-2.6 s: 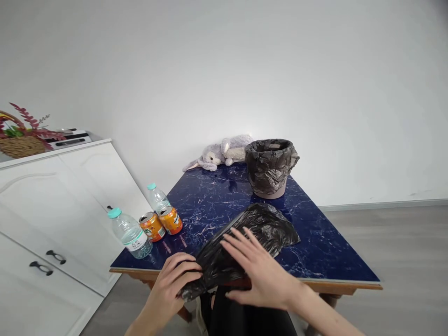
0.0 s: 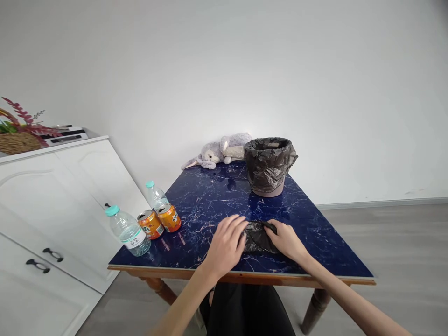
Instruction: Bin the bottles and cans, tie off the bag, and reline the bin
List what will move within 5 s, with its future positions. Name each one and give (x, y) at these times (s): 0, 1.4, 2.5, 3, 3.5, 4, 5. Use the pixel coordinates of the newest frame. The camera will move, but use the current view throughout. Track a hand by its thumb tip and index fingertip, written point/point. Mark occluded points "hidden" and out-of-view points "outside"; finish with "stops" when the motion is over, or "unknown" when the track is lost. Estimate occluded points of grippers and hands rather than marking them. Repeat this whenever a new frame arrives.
spare black trash bag: (258, 238) (277, 221) (286, 221) stops
left hand: (244, 235)/(250, 221) (232, 237)/(229, 218) (234, 239)/(233, 224) (231, 239)/(232, 227) (230, 237)/(230, 224) (229, 238)/(230, 225) (231, 239)/(233, 228)
right hand: (268, 226)/(264, 230) (273, 227)/(270, 214) (269, 243)/(268, 251) (266, 246)/(271, 255) (264, 245)/(270, 256) (266, 243)/(270, 254) (265, 242)/(270, 252)

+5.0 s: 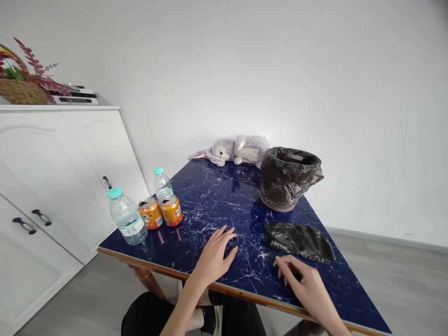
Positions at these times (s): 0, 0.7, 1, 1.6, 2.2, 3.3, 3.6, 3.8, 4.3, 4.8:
mauve plastic waste bin: (285, 181) (280, 181) (281, 181) (251, 189) (237, 211) stops
translucent black bin liner: (288, 175) (281, 175) (282, 176) (251, 184) (237, 203) stops
clear bottle with teal cap: (127, 217) (127, 217) (127, 217) (127, 217) (127, 217) (67, 201) (127, 172) (207, 134) (226, 181) (217, 187)
left hand: (237, 248)/(240, 237) (235, 248)/(238, 237) (235, 248)/(238, 238) (231, 241)/(228, 225) (203, 226)/(203, 220) (38, 185)/(24, 167) unknown
right hand: (278, 262)/(278, 273) (288, 174)/(291, 159) (287, 170)/(293, 168) (258, 178)/(266, 179) (292, 219)/(291, 204) (275, 250)/(272, 261) stops

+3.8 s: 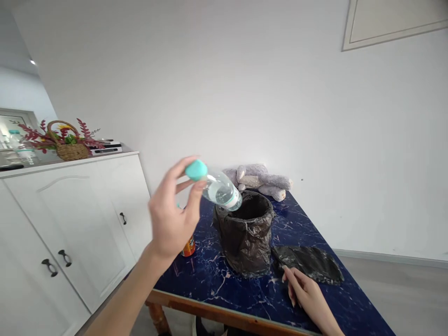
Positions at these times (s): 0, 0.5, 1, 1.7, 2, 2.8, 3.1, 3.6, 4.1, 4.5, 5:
clear bottle with teal cap: (218, 189) (233, 210) (227, 215) stops
clear bottle with teal cap: (179, 218) (179, 218) (179, 218) (177, 214) (202, 174) hidden hidden hidden hidden hidden hidden
orange soda can: (189, 247) (189, 247) (189, 247) (189, 247) (189, 247) (189, 247) (187, 243) (196, 184) (245, 215) stops
orange soda can: (170, 246) (170, 246) (170, 246) (170, 246) (170, 246) (170, 246) (170, 246) (170, 246) (170, 246) (170, 245) (172, 231)
left hand: (203, 184)/(197, 161) (237, 200)/(241, 194) (224, 198)/(227, 196) (178, 196)/(178, 192) (190, 166)/(188, 157) (203, 198)/(202, 200) (195, 241)/(191, 226) (201, 191)/(192, 176) (236, 205)/(235, 194) (176, 239)/(171, 226) (176, 229)/(169, 218)

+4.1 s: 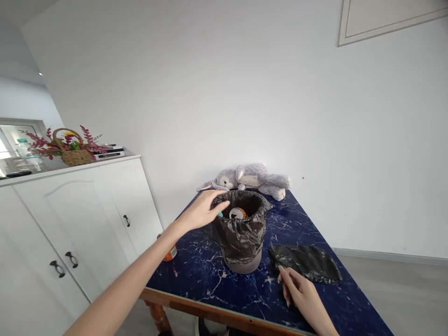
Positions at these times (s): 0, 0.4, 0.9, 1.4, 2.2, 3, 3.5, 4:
translucent black bin liner: (241, 225) (241, 225) (241, 225) (241, 225) (241, 225) (237, 194) (240, 186) (243, 178)
orange soda can: (170, 253) (167, 246) (169, 233) (233, 197) (238, 214) hidden hidden hidden
left hand: (228, 205)/(228, 195) (173, 240)/(169, 228) (172, 231)/(166, 219) (231, 200)/(222, 183) (200, 203)/(204, 215) (209, 177)/(209, 177) (207, 160)/(210, 162) (214, 154)/(211, 153)
right hand: (280, 270)/(279, 285) (279, 269)/(279, 285) (279, 270)/(279, 285) (281, 269)/(280, 285) (275, 236)/(270, 237) (266, 168)/(267, 164) (270, 146)/(267, 149) (269, 136)/(274, 133)

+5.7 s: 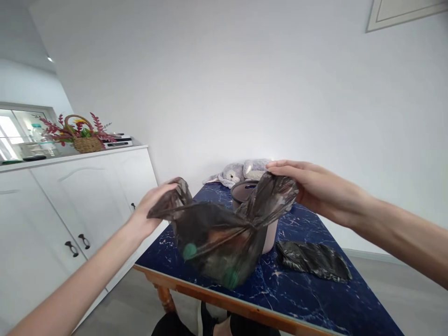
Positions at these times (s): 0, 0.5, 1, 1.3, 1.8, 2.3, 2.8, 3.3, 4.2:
translucent black bin liner: (223, 238) (229, 252) (228, 254) (233, 256) (225, 260) (225, 273) (228, 266) (233, 267) (234, 284)
left hand: (188, 187)/(187, 182) (249, 207)/(244, 208) (244, 204)/(237, 208) (196, 200)/(194, 194) (203, 199)/(199, 197) (202, 220)/(210, 204) (223, 224)/(227, 225) (204, 211)/(213, 221) (231, 225)/(225, 219)
right hand: (265, 168)/(264, 171) (238, 171)/(235, 172) (231, 208)/(223, 204) (260, 199)/(250, 200) (231, 228)/(228, 238) (216, 225)/(221, 240) (243, 208)/(234, 214) (263, 209)/(265, 227) (231, 232)/(229, 236)

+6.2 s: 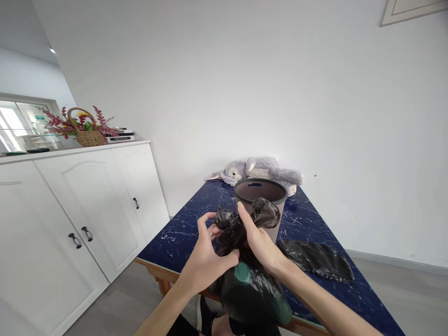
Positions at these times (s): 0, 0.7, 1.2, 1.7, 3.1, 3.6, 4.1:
translucent black bin liner: (249, 276) (244, 281) (252, 267) (254, 275) hidden (320, 210) (311, 212)
left hand: (238, 248)/(218, 215) (235, 243)/(232, 255) (232, 218)/(239, 217) (233, 223)/(230, 233) (205, 241)/(204, 244) (207, 244)/(207, 246) (208, 245)/(208, 246)

